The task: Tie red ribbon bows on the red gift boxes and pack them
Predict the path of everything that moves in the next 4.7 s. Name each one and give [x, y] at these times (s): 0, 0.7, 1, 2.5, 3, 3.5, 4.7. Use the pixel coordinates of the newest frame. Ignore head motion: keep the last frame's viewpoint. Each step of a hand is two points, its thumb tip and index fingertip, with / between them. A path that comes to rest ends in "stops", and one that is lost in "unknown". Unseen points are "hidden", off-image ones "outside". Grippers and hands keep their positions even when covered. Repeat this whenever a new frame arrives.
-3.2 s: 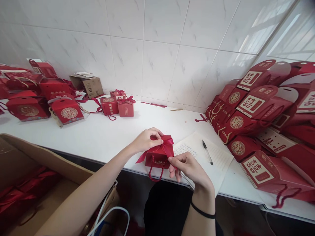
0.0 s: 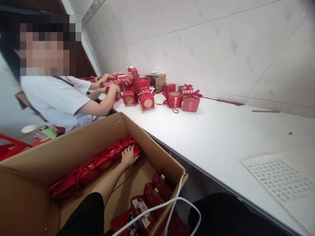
black and clear pen: hidden outside [307, 188] outside [313, 188] outside [270, 183]
open lined notebook: [291, 184] [306, 194] [289, 189] [276, 199] [275, 198] [277, 200] [266, 185]

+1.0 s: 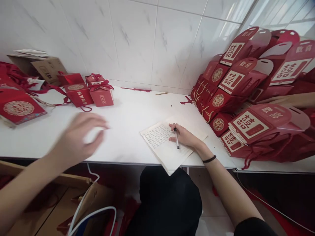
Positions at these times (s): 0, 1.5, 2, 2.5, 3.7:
black and clear pen: [177, 138] [176, 138] [176, 137] [177, 138] [161, 147]
open lined notebook: [173, 142] [168, 152] [168, 151] [170, 152] [166, 146]
left hand: [122, 132]/[125, 127] [154, 140]/[158, 132] [154, 140]/[158, 132] [154, 140]/[157, 132] [106, 92]/[91, 86]
right hand: [170, 139]/[173, 132] [157, 140]/[163, 146] [158, 140]/[165, 145] [160, 138]/[166, 145] [151, 135]/[151, 147]

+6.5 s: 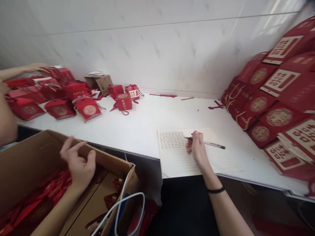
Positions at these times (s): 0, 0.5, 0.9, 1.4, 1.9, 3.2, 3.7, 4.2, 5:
red gift box with gold emblem and ribbon bow: [124, 102] [124, 102] [124, 102] [124, 102] [124, 102] [121, 99] [130, 102] [148, 135] [152, 141]
open lined notebook: [193, 152] [192, 157] [194, 154] [194, 154] [194, 154] [190, 144] stops
right hand: [195, 130]/[191, 136] [184, 135]/[189, 144] [188, 141]/[193, 147] stops

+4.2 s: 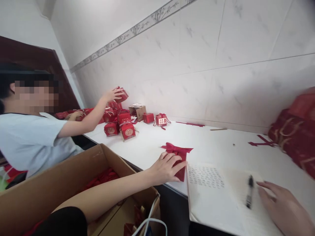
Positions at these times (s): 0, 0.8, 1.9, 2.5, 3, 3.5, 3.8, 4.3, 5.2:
red gift box with gold emblem and ribbon bow: [176, 162] [182, 170] [186, 167] [183, 171] [181, 174] [183, 172] [187, 169] stops
left hand: [180, 181]/[185, 164] [178, 155]/[179, 153] [181, 154]/[180, 157] [185, 159]/[183, 158] [186, 161]/[185, 160] [185, 158]/[184, 159] [183, 154]/[182, 157] [183, 155]/[182, 157] [180, 158]/[181, 158]

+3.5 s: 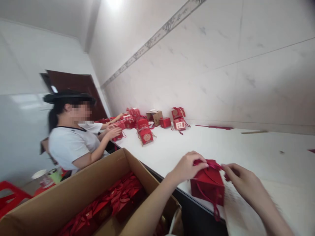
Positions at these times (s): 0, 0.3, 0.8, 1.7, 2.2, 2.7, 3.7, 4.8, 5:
red gift box with gold emblem and ribbon bow: [208, 182] [208, 179] [208, 179] [208, 180] [208, 180] [209, 181] [213, 178] stops
left hand: [209, 165]/[208, 167] [206, 161]/[206, 164] [206, 162]/[205, 164] [203, 165]/[205, 166] [203, 166]/[205, 167] [204, 166]/[206, 167] [203, 162]/[206, 165] [208, 168]/[208, 170] [208, 168]/[208, 169]
right hand: [221, 165]/[223, 173] [222, 166]/[225, 179] [221, 171]/[231, 187] [227, 179]/[238, 191] [228, 181]/[241, 193] [234, 189]/[248, 202] [196, 175]/[192, 173] [198, 184]/[194, 188] [195, 186]/[193, 192]

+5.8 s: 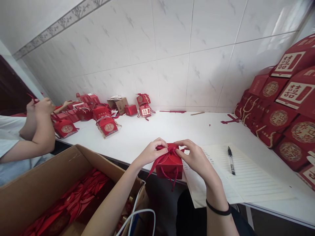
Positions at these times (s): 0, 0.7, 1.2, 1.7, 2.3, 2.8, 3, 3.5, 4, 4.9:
red gift box with gold emblem and ribbon bow: [169, 162] [172, 166] [166, 161] [167, 161] [170, 156] stops
left hand: [169, 149]/[169, 151] [168, 152]/[168, 152] [169, 155]/[168, 155] [169, 155]/[168, 155] [167, 148]/[167, 143] [158, 146]/[158, 150] [158, 149]/[158, 148] [159, 146]/[158, 152] [158, 147]/[157, 149] [158, 147]/[153, 157]
right hand: [177, 149]/[173, 146] [173, 149]/[175, 151] [172, 151]/[175, 153] [174, 150]/[176, 154] [181, 138]/[181, 147] [174, 139]/[177, 147] [175, 141]/[178, 149] [176, 143]/[178, 151] [177, 145]/[179, 152] [178, 143]/[182, 152]

